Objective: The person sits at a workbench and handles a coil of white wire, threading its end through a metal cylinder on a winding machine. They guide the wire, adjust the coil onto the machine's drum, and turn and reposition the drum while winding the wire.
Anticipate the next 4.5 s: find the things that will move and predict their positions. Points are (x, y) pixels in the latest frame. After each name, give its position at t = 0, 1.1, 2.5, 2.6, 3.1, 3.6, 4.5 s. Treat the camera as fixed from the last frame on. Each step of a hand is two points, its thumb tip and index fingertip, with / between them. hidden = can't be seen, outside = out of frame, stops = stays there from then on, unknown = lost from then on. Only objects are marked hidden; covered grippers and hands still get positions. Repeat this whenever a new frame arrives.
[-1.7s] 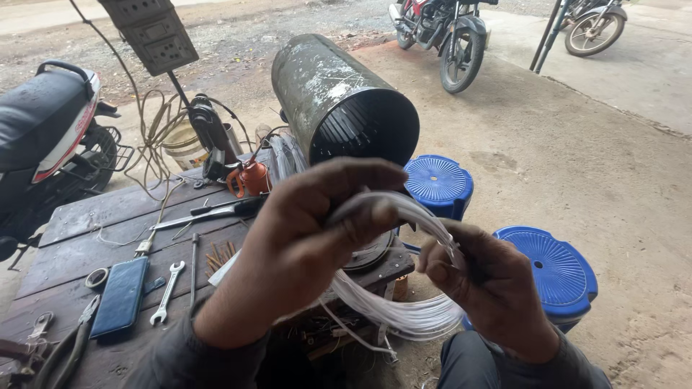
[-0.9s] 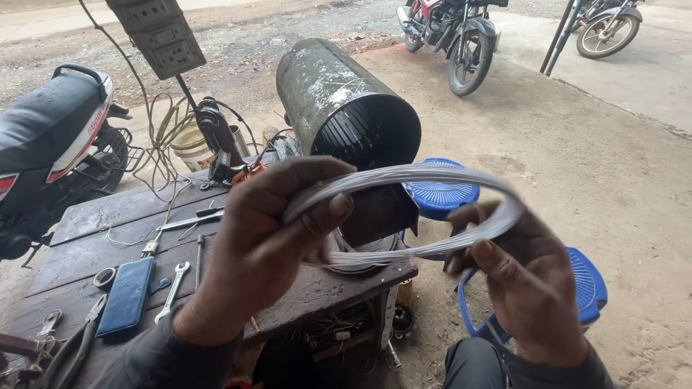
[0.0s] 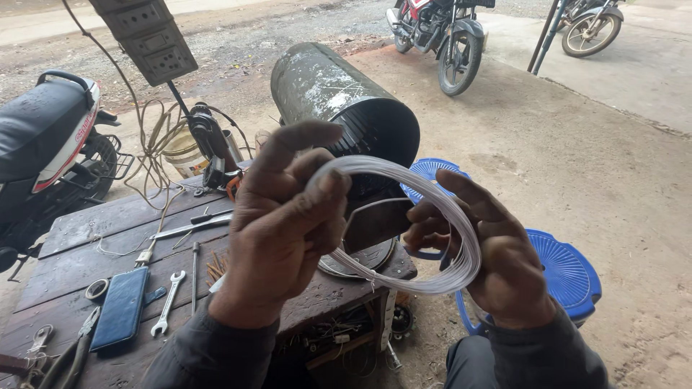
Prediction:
coil of white wire: (395, 225) (397, 212) (398, 240) (390, 241) (395, 247) (499, 241) (401, 250)
left hand: (329, 174)/(337, 129) (322, 142)/(334, 126) (381, 212)/(381, 152) (375, 239)/(380, 148) (406, 231)/(393, 195) (413, 310)/(402, 237) (380, 241)/(360, 190)
right hand: (495, 241)/(446, 179) (425, 303)/(411, 319) (461, 256)/(439, 228) (451, 254)/(427, 230) (396, 310)/(469, 229) (464, 299)/(535, 235) (416, 301)/(477, 227)

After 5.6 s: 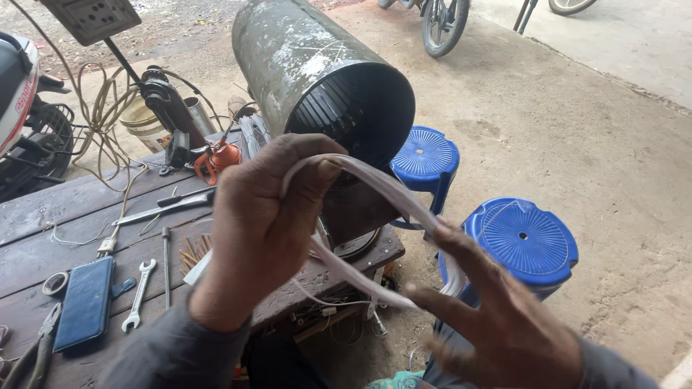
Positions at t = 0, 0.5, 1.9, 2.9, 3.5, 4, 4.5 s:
coil of white wire: (374, 229) (445, 224) (420, 239) (334, 290) (368, 330) (338, 306) (334, 291)
folded insulation paper strip: (199, 270) (199, 270) (230, 197) (344, 273) (410, 298) (389, 279) (389, 253)
left hand: (336, 161)/(345, 155) (383, 312)/(329, 158) (235, 226)/(194, 210) (278, 276)/(337, 252) (340, 330)/(375, 310) (336, 321)/(363, 286) (340, 303)/(355, 268)
right hand: (422, 345)/(414, 279) (409, 292)/(503, 197) (408, 318)/(488, 212) (425, 344)/(420, 206) (466, 323)/(394, 264) (421, 320)/(399, 286) (416, 284)/(417, 250)

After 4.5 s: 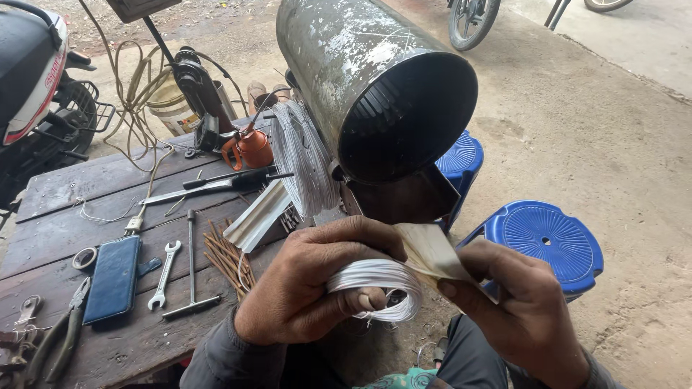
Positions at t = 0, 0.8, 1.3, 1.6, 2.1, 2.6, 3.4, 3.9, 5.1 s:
coil of white wire: (375, 290) (370, 283) (356, 300) (310, 326) (202, 380) (246, 350) (331, 293) hidden (338, 281)
folded insulation paper strip: (430, 254) (409, 121) (400, 106) (390, 113) (390, 113) (390, 113) hidden hidden hidden
folded insulation paper strip: (257, 216) (257, 216) (257, 216) (257, 216) (263, 212) (322, 292) (443, 323) (436, 278) (481, 231)
left hand: (384, 303)/(395, 267) (374, 280)/(387, 264) (360, 309)/(370, 287) (297, 356)/(312, 332) outside/(218, 361) (259, 371)/(247, 331) (367, 314)/(374, 274) (405, 278)/(399, 259) (384, 226)/(362, 166)
right hand: (447, 286)/(450, 251) (445, 143)/(434, 128) (434, 144)/(437, 137) (387, 200)/(398, 194) (277, 232)/(261, 219) (366, 331)/(343, 302) (506, 355)/(479, 342) (435, 353)/(438, 207) (474, 205)/(461, 201)

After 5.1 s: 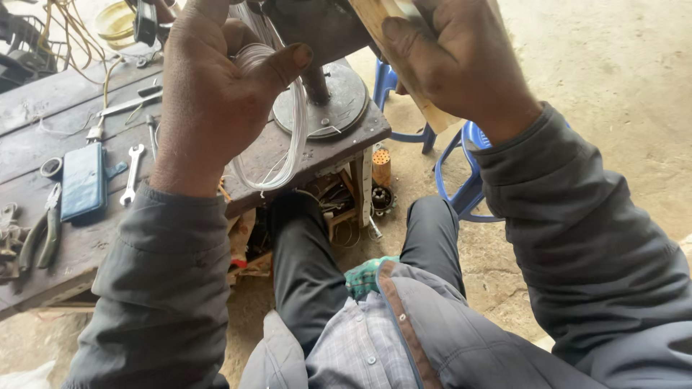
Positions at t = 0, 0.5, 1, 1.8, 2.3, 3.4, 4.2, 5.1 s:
coil of white wire: (268, 119) (300, 116) (280, 121) (293, 118) (300, 120) (288, 126) (262, 141) (241, 138)
folded insulation paper strip: (405, 54) (443, 84) (407, 94) (406, 88) (391, 105) (391, 117) (390, 131) (383, 10)
left hand: (305, 55)/outside (342, 51)/(305, 58) (309, 69)/(295, 47) (321, 52)/(308, 38) (319, 56)/(305, 38) (307, 59)/(291, 33) (273, 79)/(259, 54) (262, 123)/(253, 88)
right hand: (396, 25)/(389, 31) (446, 72)/(429, 41) (418, 97)/(403, 65) (423, 94)/(412, 61) (415, 109)/(398, 75) (406, 119)/(392, 92) (393, 129)/(386, 95) outside

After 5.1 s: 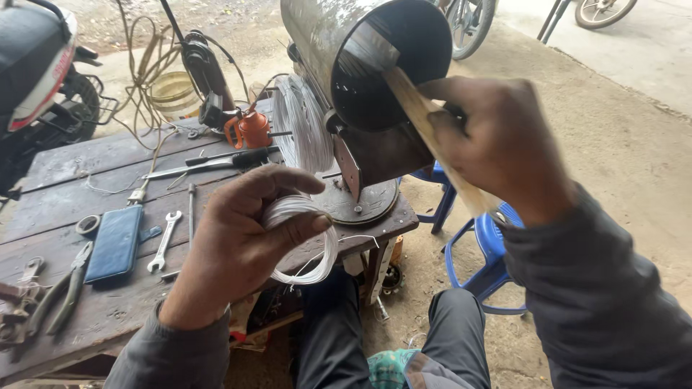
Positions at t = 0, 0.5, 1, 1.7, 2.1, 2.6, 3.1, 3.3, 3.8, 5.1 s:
coil of white wire: (301, 238) (317, 231) (314, 233) (309, 230) (311, 228) (309, 230) (316, 230) (338, 223) (325, 209) (375, 174)
folded insulation paper strip: (438, 138) (431, 154) (418, 144) (406, 145) (395, 143) (390, 146) (377, 128) (363, 139) (367, 110) (359, 62)
left hand: (323, 226)/(319, 193) (343, 230)/(342, 199) (338, 239)/(339, 203) (329, 238)/(330, 201) (330, 234)/(332, 198) (327, 238)/(327, 198) (343, 241)/(343, 199) (370, 246)/(370, 190) (364, 213)/(347, 139) (293, 85)/(314, 81)
right hand: (430, 107)/(423, 86) (437, 131)/(421, 113) (411, 120)/(402, 103) (391, 122)/(386, 106) (386, 122)/(379, 107) (384, 122)/(377, 113) (376, 107)/(371, 87) (366, 110)/(381, 94) (393, 134)/(386, 110) (441, 205)/(448, 170)

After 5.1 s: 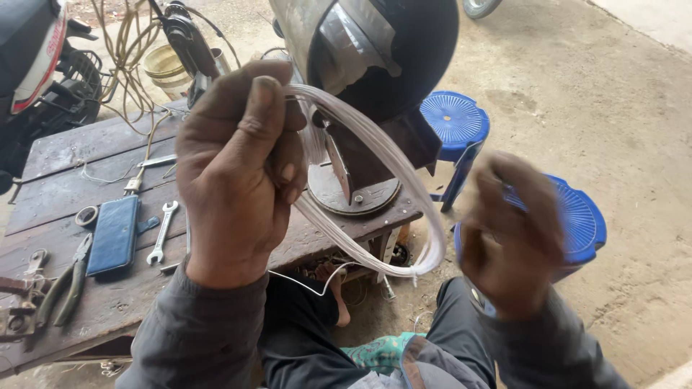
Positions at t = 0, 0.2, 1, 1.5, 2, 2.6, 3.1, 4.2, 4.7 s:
coil of white wire: (362, 182) (374, 171) (369, 194) (400, 222) (383, 273) (382, 253) (418, 165) (387, 157) (368, 145)
large green metal cylinder: (365, 45) (365, 45) (365, 45) (365, 45) (365, 45) (365, 45) (365, 45) (362, 17) (361, 16)
left hand: (262, 83)/(290, 76) (269, 89)/(293, 84) (303, 72)/(329, 74) (344, 137)/(354, 90) (318, 209)/(360, 121) (338, 156)/(366, 137) (345, 168)/(333, 106) (332, 162)/(315, 111) (335, 97)/(318, 80)
right hand: (441, 206)/(448, 172) (361, 335)/(356, 335) (423, 314)/(437, 310) (423, 174)/(442, 150) (400, 247)/(414, 218) (389, 235)/(408, 217) (424, 111)/(432, 109) (404, 106)/(411, 105) (389, 112)/(397, 91)

